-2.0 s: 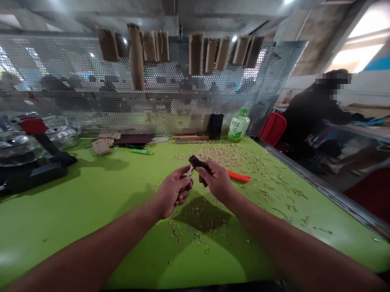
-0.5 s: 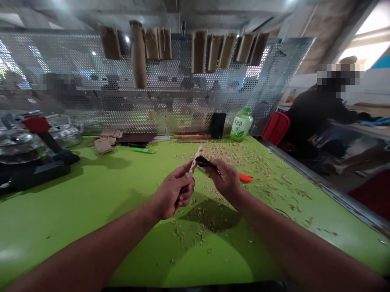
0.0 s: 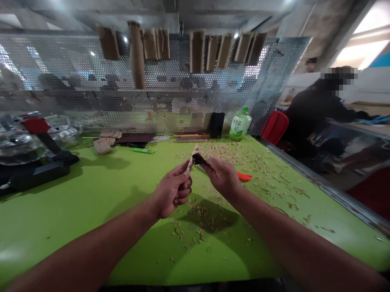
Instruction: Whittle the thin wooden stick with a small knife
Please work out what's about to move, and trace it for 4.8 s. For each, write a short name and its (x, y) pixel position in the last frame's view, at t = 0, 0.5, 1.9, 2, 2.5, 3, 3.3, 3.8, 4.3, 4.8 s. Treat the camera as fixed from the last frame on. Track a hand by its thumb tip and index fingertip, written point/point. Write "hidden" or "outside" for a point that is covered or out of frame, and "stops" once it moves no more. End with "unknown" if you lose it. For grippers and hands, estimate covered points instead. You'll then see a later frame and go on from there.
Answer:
thin carved wooden stick: (190, 167) (184, 160) (194, 174) (195, 175) (190, 163) (189, 162) (189, 163) (190, 171) (189, 168) (190, 172)
left hand: (192, 175)/(194, 162) (185, 170)/(187, 156) (196, 179)/(197, 166) (197, 180)/(198, 168) (190, 174)/(192, 159) (189, 175)/(192, 160) (189, 173)/(191, 159) (191, 175)/(194, 164) (193, 176)/(193, 166) (196, 175)/(195, 170)

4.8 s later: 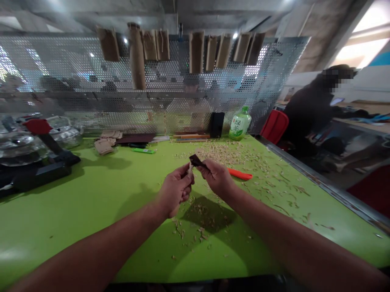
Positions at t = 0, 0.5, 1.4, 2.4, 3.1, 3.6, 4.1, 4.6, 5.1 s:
thin carved wooden stick: (190, 171) (191, 171) (190, 171) (192, 169) (190, 170) (189, 169) (174, 155) (176, 156) (180, 158)
dark folded sandpaper: (198, 162) (197, 161) (198, 158) (207, 159) (195, 164) (196, 163) (193, 186) stops
orange utility knife: (238, 174) (238, 174) (238, 174) (238, 174) (238, 174) (238, 174) (238, 174) (227, 168) (206, 163)
left hand: (196, 174)/(196, 169) (197, 175)/(196, 169) (196, 176)/(196, 172) (194, 173)/(196, 169) (196, 174)/(195, 167) (192, 172)/(192, 168) (179, 162)/(179, 158) (179, 161)/(182, 159) (183, 164)/(188, 159)
right hand: (198, 168)/(203, 175) (199, 166)/(204, 172) (199, 166)/(205, 172) (207, 163)/(209, 169) (200, 167)/(203, 173) (202, 164)/(204, 170) (203, 167)/(201, 169) (232, 172)/(226, 170) (213, 170)/(203, 158)

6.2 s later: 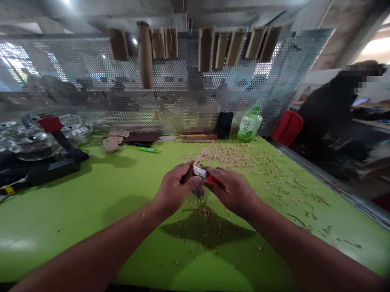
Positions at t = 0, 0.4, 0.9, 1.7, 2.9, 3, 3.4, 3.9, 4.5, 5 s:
left hand: (200, 178)/(203, 173) (199, 176)/(200, 179) (199, 175)/(202, 181) (200, 175)/(203, 180) (200, 175)/(202, 176) (201, 175)/(202, 174) (201, 174)/(201, 178) stops

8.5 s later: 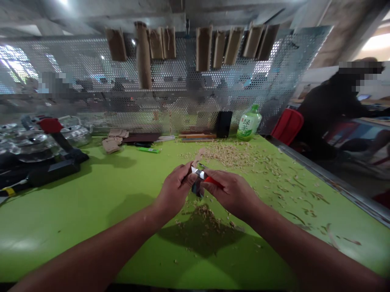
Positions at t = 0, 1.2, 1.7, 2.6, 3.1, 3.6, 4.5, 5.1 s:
orange utility knife: (207, 178) (207, 178) (208, 177) (207, 179) (206, 180) (207, 177) (226, 158) (214, 171)
left hand: (197, 173)/(200, 171) (199, 174)/(198, 181) (199, 174)/(201, 179) (197, 173)/(202, 177) (196, 171)/(198, 176) (196, 169)/(199, 178) (194, 169)/(197, 174) (196, 171)/(199, 172)
right hand: (204, 183)/(199, 176) (206, 183)/(202, 172) (207, 181)/(203, 174) (204, 183)/(200, 173) (205, 182)/(199, 172) (205, 180)/(200, 170) (225, 162)/(223, 154) (208, 176)/(206, 173)

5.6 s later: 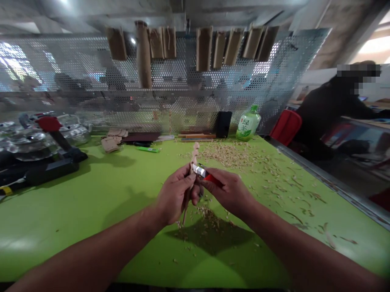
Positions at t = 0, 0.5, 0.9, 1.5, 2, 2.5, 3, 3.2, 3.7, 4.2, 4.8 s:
orange utility knife: (208, 175) (208, 177) (209, 175) (244, 151) (209, 175) (210, 175) (218, 168) (209, 176) (211, 174) stops
left hand: (199, 176)/(200, 173) (201, 177)/(201, 174) (200, 175)/(200, 175) (196, 173)/(199, 172) (195, 172)/(200, 174) (198, 173)/(199, 173) (199, 175)/(203, 171) (196, 173)/(199, 170) (198, 173)/(202, 165) (197, 172)/(201, 165) (192, 167)/(197, 168)
right hand: (204, 181)/(199, 178) (205, 181)/(201, 178) (207, 180)/(204, 175) (234, 154)/(232, 153) (206, 180)/(203, 177) (207, 179)/(202, 170) (213, 176)/(209, 166) (205, 182)/(202, 173) (207, 180)/(205, 176) (209, 179)/(205, 172) (208, 180)/(205, 172)

